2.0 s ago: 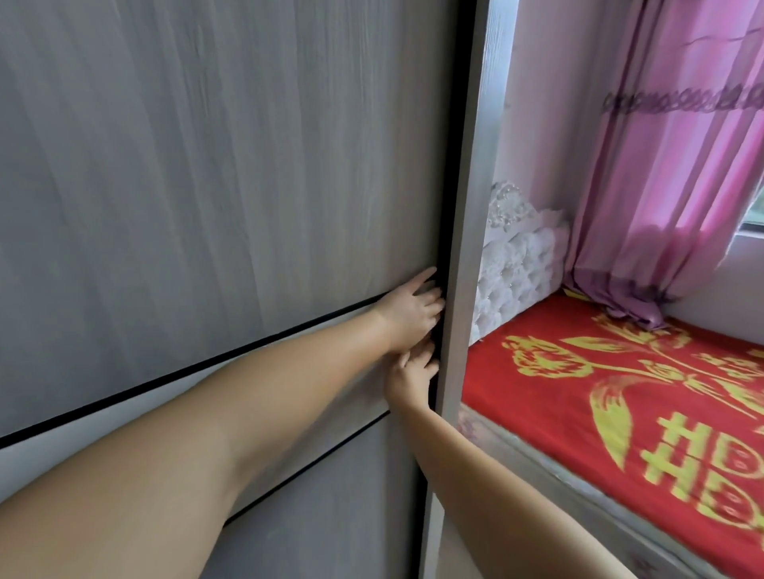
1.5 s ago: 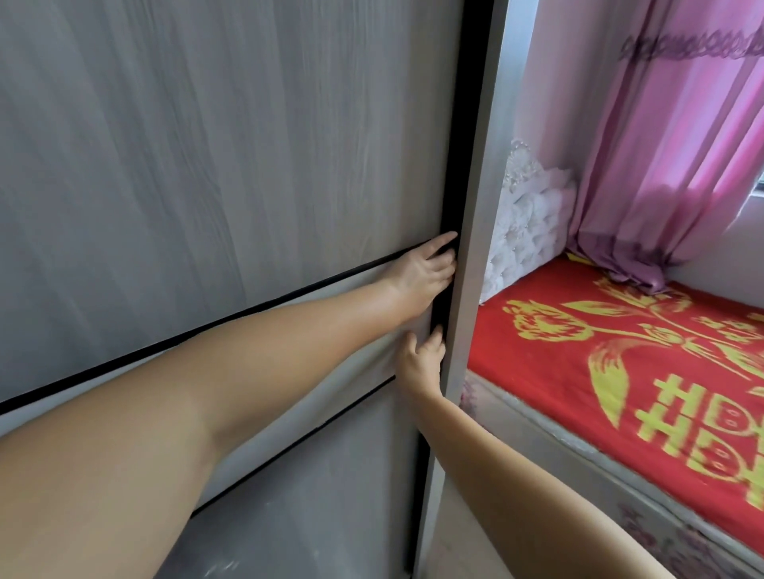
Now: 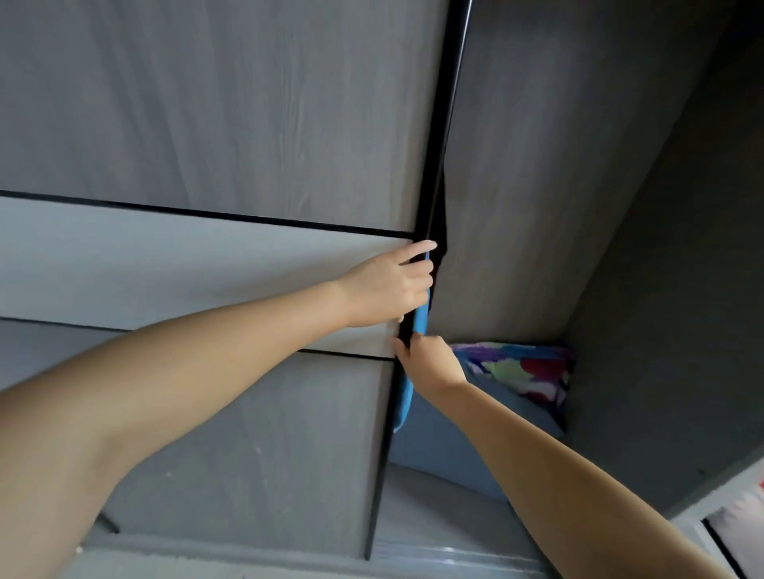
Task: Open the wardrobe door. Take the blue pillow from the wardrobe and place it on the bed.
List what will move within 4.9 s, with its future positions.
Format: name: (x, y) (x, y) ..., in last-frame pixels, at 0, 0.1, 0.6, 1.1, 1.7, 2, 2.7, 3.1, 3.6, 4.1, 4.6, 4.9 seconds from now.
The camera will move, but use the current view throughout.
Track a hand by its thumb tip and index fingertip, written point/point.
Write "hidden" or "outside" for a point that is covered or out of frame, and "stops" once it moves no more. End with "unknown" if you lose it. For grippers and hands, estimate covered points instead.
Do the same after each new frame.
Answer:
gray sliding wardrobe door: (221, 275) (188, 274) (99, 272) (258, 429) (258, 429) (258, 429) hidden hidden hidden hidden hidden hidden
blue pillow: (460, 442) (460, 442) (460, 442) (460, 442) (460, 442) (460, 442) (462, 385) (465, 392) (510, 356) (576, 396) outside outside
left hand: (389, 294)/(393, 292) (362, 291)/(365, 289) (274, 304)/(282, 282) (314, 334)/(316, 304) (494, 426)/(489, 403) (479, 411)/(477, 394) (425, 410)/(425, 380) (428, 395)/(427, 393) (460, 368)/(459, 367) (527, 407)/(526, 405) outside outside
right hand: (394, 337)/(412, 356) (368, 334)/(387, 354) (294, 327)/(308, 354) (376, 367)/(391, 385) (550, 440)/(552, 426) (519, 410)/(523, 397) (473, 405)/(483, 383) (483, 417)/(485, 409) (521, 404)/(523, 405) (595, 490)/(600, 499) outside outside

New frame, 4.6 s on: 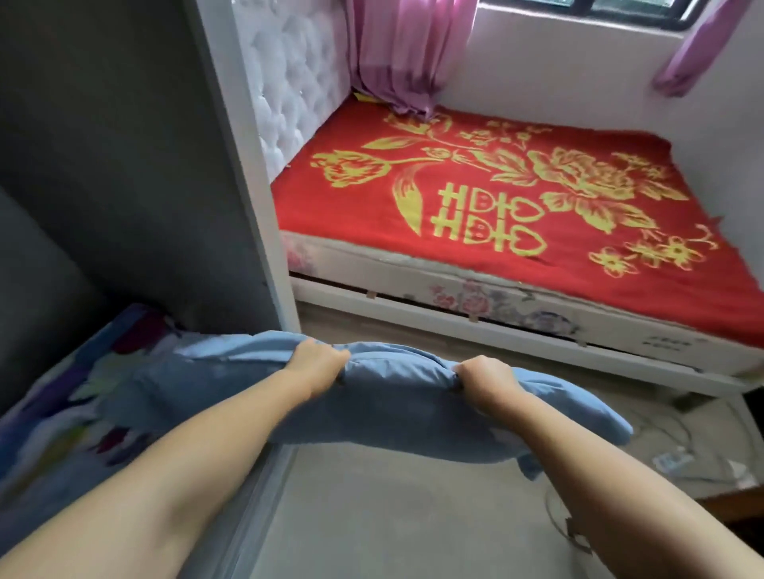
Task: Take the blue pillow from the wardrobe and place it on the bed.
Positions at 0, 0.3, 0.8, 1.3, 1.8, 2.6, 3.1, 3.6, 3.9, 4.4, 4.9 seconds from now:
blue pillow: (388, 400) (487, 388) (517, 279) (513, 180) (466, 151) (474, 105) (458, 82) (401, 83) (393, 72) (398, 64) (389, 72)
left hand: (333, 364)/(336, 362) (457, 356)/(450, 347) (500, 240)/(496, 232) (501, 142)/(497, 136) (457, 111)/(453, 109) (468, 71)/(464, 69) (450, 48)/(446, 46) (389, 57)/(383, 57) (381, 47)/(375, 46) (393, 42)/(385, 42) (379, 44)/(369, 47)
right hand: (464, 385)/(461, 388) (587, 366)/(575, 367) (610, 243)/(594, 247) (583, 137)/(573, 143) (522, 110)/(515, 116) (514, 67)/(510, 70) (497, 38)/(491, 43) (425, 31)/(423, 35) (417, 21)/(413, 25) (413, 18)/(412, 20) (402, 22)/(403, 21)

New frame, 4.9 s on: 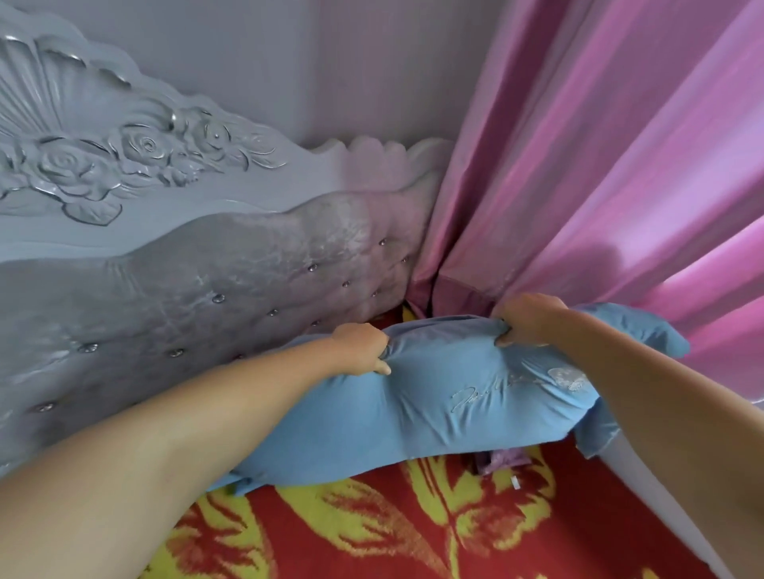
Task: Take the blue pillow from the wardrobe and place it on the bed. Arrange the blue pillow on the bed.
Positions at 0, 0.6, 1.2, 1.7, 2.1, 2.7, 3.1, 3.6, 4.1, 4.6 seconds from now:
blue pillow: (418, 396) (438, 381) (417, 375) (413, 383) (416, 372) (419, 367) (414, 378) stops
left hand: (390, 370)/(367, 355) (419, 313)/(399, 318) (379, 339)/(365, 329) (310, 403)/(282, 430) (326, 378)/(306, 386) (345, 359)/(321, 352) (313, 297)/(303, 280) (407, 275)/(399, 256) (387, 257)/(373, 237) (262, 298)/(257, 272)
right hand: (494, 345)/(505, 336) (488, 293)/(483, 283) (435, 325)/(428, 309) (438, 362)/(437, 338) (463, 318)/(472, 302) (436, 318)/(436, 302) (376, 285)/(371, 278) (462, 302)/(460, 289) (465, 261)/(458, 253) (355, 303)/(353, 286)

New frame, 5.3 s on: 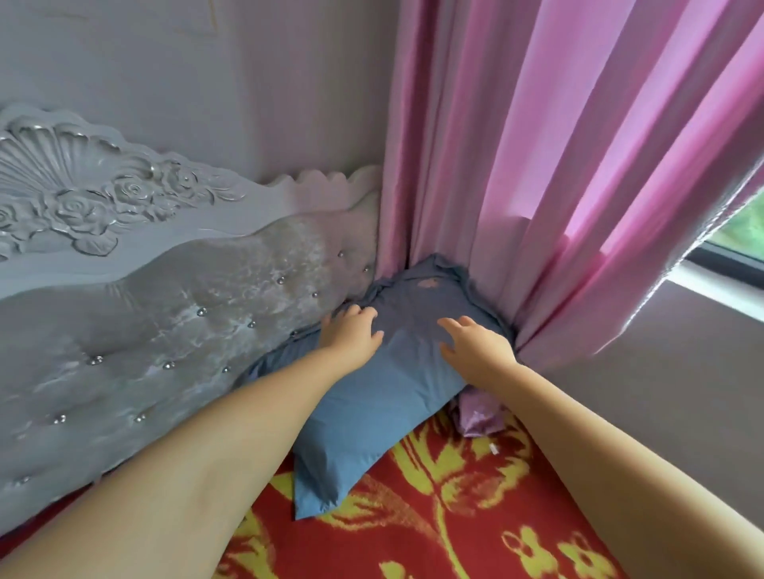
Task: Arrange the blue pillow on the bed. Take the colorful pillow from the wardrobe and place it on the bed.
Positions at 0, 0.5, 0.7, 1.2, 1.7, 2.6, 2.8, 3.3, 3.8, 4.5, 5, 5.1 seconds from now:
left hand: (379, 330)/(373, 315) (263, 351)/(258, 337) (195, 360)/(194, 343) (337, 384)/(340, 363) (412, 525)/(404, 491) outside outside outside unknown
right hand: (442, 338)/(439, 314) (329, 355)/(327, 338) (270, 364)/(272, 347) (400, 414)/(413, 394) (515, 557)/(507, 515) outside outside unknown

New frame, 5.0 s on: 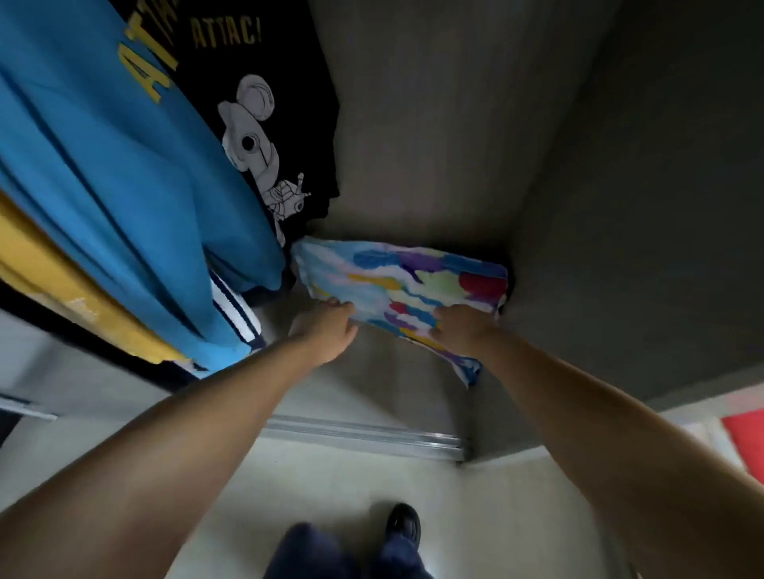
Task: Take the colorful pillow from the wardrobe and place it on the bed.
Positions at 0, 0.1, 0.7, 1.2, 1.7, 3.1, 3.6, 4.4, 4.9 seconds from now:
colorful patterned pillow: (400, 293) (400, 293) (400, 293) (401, 276) (396, 290) outside outside outside outside
left hand: (355, 322)/(349, 312) (350, 313)/(345, 303) (367, 284)/(376, 268) (371, 284)/(381, 250) (370, 277)/(371, 278) (500, 516)/(534, 529) outside outside outside
right hand: (426, 325)/(437, 313) (420, 309)/(429, 299) (421, 306)/(427, 294) (431, 291)/(437, 256) (434, 304)/(437, 303) outside outside outside outside

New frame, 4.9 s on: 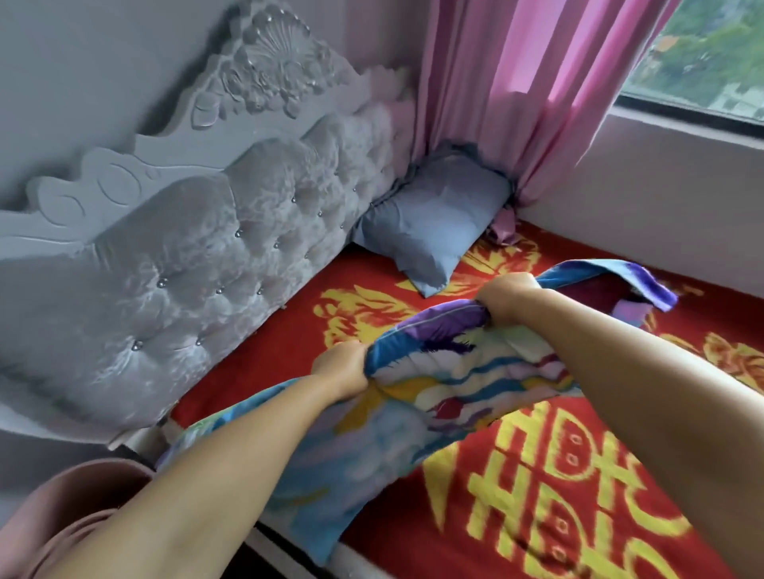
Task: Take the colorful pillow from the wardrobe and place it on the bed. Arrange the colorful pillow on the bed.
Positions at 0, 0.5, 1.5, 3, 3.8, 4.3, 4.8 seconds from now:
colorful patterned pillow: (412, 388) (336, 346) (344, 319) (351, 332) stops
left hand: (370, 371)/(375, 358) (322, 330)/(315, 320) (314, 274)/(311, 275) (350, 252)/(346, 236) (329, 307)/(313, 280) outside unknown
right hand: (481, 318)/(484, 311) (359, 307)/(358, 285) (411, 343)/(412, 337) (386, 280)/(395, 265) (410, 314)/(409, 280) outside/(264, 564) unknown

